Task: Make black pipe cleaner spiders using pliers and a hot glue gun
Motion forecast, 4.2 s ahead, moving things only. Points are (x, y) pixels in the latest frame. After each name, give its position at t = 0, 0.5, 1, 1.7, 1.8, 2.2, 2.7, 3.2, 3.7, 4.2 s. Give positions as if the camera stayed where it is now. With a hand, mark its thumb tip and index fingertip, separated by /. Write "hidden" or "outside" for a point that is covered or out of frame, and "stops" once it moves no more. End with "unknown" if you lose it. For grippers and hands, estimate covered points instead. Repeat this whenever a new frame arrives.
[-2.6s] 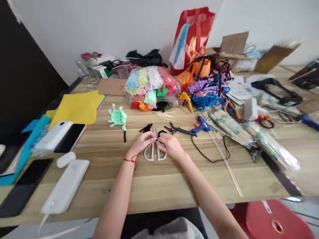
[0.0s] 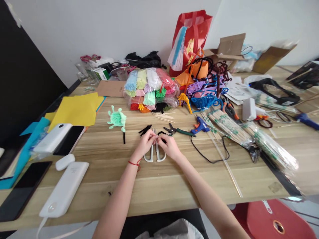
short black pipe cleaner piece: hidden hidden hidden (155, 136) (159, 137) (159, 133) (159, 133) (159, 134) (163, 133) (162, 133)
left hand: (157, 137)/(156, 139) (159, 138)/(159, 143) (158, 137)/(156, 143) (153, 132)/(154, 138) (152, 131)/(154, 137) (157, 135)/(159, 133) (157, 136)/(156, 133) (157, 137)/(157, 135) (157, 134)/(155, 140) (157, 137)/(157, 139)
right hand: (158, 140)/(158, 144) (159, 141)/(161, 145) (157, 142)/(159, 146) (159, 137)/(157, 140) (159, 135)/(158, 138) (163, 132)/(162, 132) (166, 129)/(165, 133) (162, 133)/(162, 135) (162, 134)/(161, 134) (162, 131)/(162, 142)

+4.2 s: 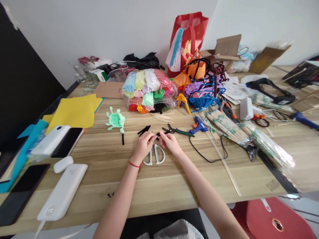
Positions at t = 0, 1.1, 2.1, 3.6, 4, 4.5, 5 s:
left hand: (156, 138)/(155, 140) (157, 137)/(155, 142) (158, 140)/(156, 140) (160, 141)/(159, 142) (159, 139)/(159, 141) (162, 141)/(158, 146) (152, 134)/(150, 135)
right hand: (161, 132)/(161, 143) (157, 140)/(157, 146) (167, 127)/(168, 139) (167, 128)/(169, 136) (168, 127)/(169, 136) (171, 129)/(170, 139) (172, 129)/(170, 138)

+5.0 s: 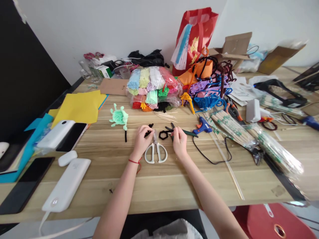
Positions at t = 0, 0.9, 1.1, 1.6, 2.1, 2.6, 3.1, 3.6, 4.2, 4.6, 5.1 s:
black pipe cleaner ring: (163, 135) (163, 135) (163, 135) (163, 135) (163, 135) (163, 135) (163, 135) (163, 135) (163, 135) (160, 137) (154, 133)
bunch of short black pipe cleaner pieces: (148, 130) (143, 127) (145, 127) (155, 131) (150, 128) (139, 128) (146, 130) stops
short black pipe cleaner piece: (169, 131) (161, 131) (162, 129) (160, 133) (161, 133) (172, 127) hidden hidden hidden hidden hidden
left hand: (155, 133)/(153, 133) (144, 129)/(144, 129) (147, 127)/(147, 130) (159, 132)/(157, 133) (153, 129)/(153, 129) (143, 128)/(142, 127) (145, 132)/(143, 125) (145, 132)/(146, 127) (161, 139)/(161, 131) (160, 140)/(161, 133) (136, 125)/(142, 120)
right hand: (176, 128)/(173, 137) (163, 134)/(165, 132) (163, 134)/(167, 134) (161, 135)/(160, 136) (159, 136)/(163, 137) (171, 129)/(173, 129) (162, 137)/(161, 136) (171, 129)/(169, 137) (179, 129)/(177, 125) (162, 141)/(163, 135) (164, 137)/(162, 136)

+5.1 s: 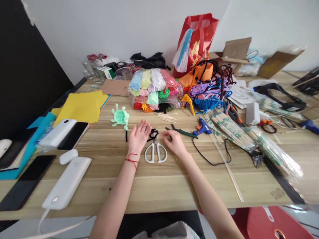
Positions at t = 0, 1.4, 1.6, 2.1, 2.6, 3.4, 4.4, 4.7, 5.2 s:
white-handled scissors: (156, 149) (156, 149) (156, 149) (156, 149) (156, 149) (156, 149) (157, 148) (157, 156) (115, 150)
black pipe cleaner ring: (154, 133) (153, 128) (154, 128) (160, 136) (160, 136) (161, 133) (168, 127) stops
left hand: (136, 125)/(143, 120) (149, 128)/(150, 128) (152, 129)/(152, 130) (158, 134)/(158, 136) (156, 133)/(157, 139) (155, 134)/(157, 134) (158, 158)/(158, 149) (153, 162)/(153, 155) (114, 158)/(112, 151)
right hand: (164, 138)/(162, 136) (158, 141)/(152, 133) (158, 142)/(152, 136) (165, 132)/(165, 137) (166, 132)/(165, 137) (167, 130)/(166, 135) (174, 127)/(173, 131) stops

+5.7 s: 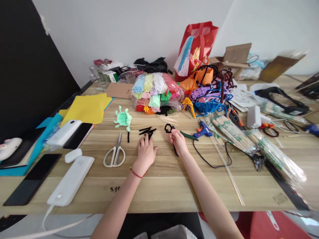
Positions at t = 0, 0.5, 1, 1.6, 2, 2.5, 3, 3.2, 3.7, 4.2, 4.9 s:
dark green pliers: (183, 135) (183, 135) (175, 137) (166, 134) (150, 135) (131, 137) (125, 141) stops
black pipe cleaner ring: (168, 128) (169, 128) (155, 137) stops
left hand: (156, 146)/(153, 138) (147, 134)/(148, 129) (148, 134)/(149, 129) (170, 148)/(165, 129) (139, 128)/(143, 126) (118, 129)/(120, 129) (114, 133)/(114, 133) (114, 133)/(114, 134) (113, 132)/(114, 133) (130, 127)/(132, 126) (158, 140)/(161, 141)
right hand: (172, 131)/(171, 132) (170, 132)/(170, 133) (173, 139)/(181, 130) (169, 133)/(167, 128) (175, 131)/(177, 125) (199, 132)/(209, 130) (201, 130)/(201, 129) (203, 130)/(201, 129) (214, 130)/(209, 132) (200, 129)/(203, 133) (200, 133)/(210, 133)

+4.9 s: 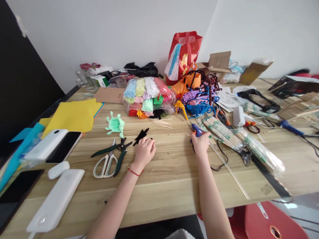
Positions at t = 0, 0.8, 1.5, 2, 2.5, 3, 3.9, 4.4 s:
blue hot glue gun: (197, 131) (180, 128) (171, 135) (169, 136) (171, 134) stops
black pipe cleaner ring: (152, 140) (150, 142) (153, 138) (158, 142) (160, 140) (160, 136) stops
left hand: (153, 145)/(156, 145) (145, 141)/(146, 139) (154, 143)/(152, 143) (160, 148)/(159, 147) (159, 147)/(160, 145) (140, 140)/(141, 139) (143, 138)/(144, 131) (145, 137)/(147, 132)
right hand: (193, 134)/(202, 133) (180, 130)/(178, 127) (171, 132)/(167, 126) (162, 141)/(166, 128) (165, 138)/(168, 127) stops

